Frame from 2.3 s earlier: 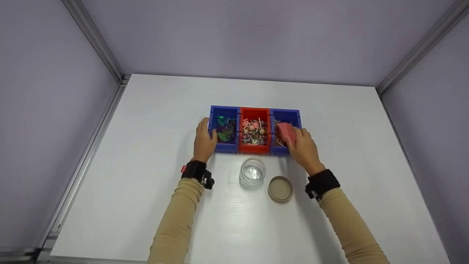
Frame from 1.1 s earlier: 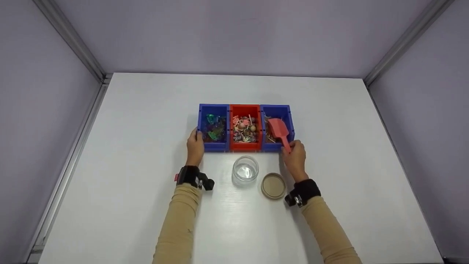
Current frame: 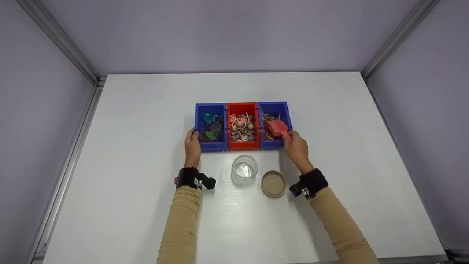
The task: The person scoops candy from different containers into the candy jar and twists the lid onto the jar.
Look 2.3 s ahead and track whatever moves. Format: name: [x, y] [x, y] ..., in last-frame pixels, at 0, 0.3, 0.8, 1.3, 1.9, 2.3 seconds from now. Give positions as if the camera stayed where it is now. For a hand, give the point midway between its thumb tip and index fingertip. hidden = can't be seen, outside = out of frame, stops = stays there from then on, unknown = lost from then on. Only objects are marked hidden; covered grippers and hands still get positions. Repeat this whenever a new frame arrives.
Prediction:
right hand: [286, 134] [288, 133] [290, 129] [289, 126] [287, 123] [285, 121]

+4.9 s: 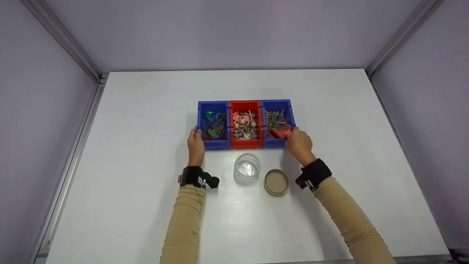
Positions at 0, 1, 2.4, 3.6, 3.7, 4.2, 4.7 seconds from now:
pink plastic scoop: [282, 131] [282, 130] [286, 134] [277, 158] stops
right hand: [292, 136] [292, 137] [299, 141] [289, 160] stops

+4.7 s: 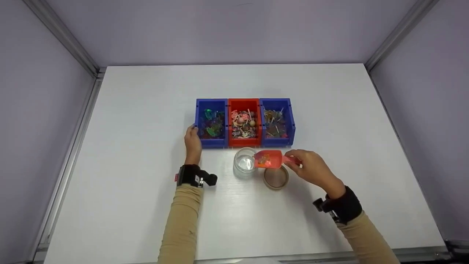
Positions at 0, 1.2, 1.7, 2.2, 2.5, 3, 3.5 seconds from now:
pink plastic scoop: [271, 159] [270, 158] [271, 159] [279, 147] [283, 141] [286, 131] [286, 128]
right hand: [285, 160] [283, 158] [285, 158] [291, 146] [296, 139] [298, 127] [291, 117]

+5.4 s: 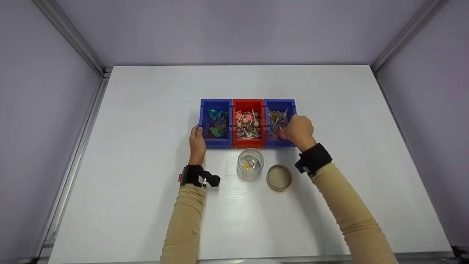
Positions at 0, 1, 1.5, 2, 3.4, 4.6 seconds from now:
pink plastic scoop: [281, 133] [285, 132] [284, 131] [285, 130] [286, 133] [276, 160]
right hand: [286, 128] [288, 141] [287, 141] [287, 140] [293, 141] [288, 163]

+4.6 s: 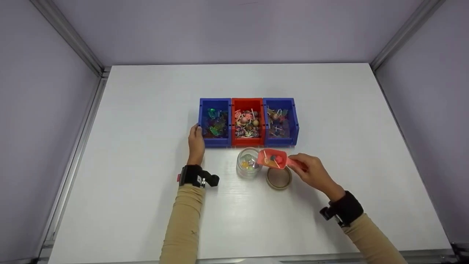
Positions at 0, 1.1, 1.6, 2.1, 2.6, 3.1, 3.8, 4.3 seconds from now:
pink plastic scoop: [276, 159] [274, 159] [274, 159] [274, 160] [278, 154] [289, 140] [287, 130] hidden
right hand: [288, 162] [286, 160] [286, 160] [287, 161] [292, 155] [302, 139] [298, 125] unknown

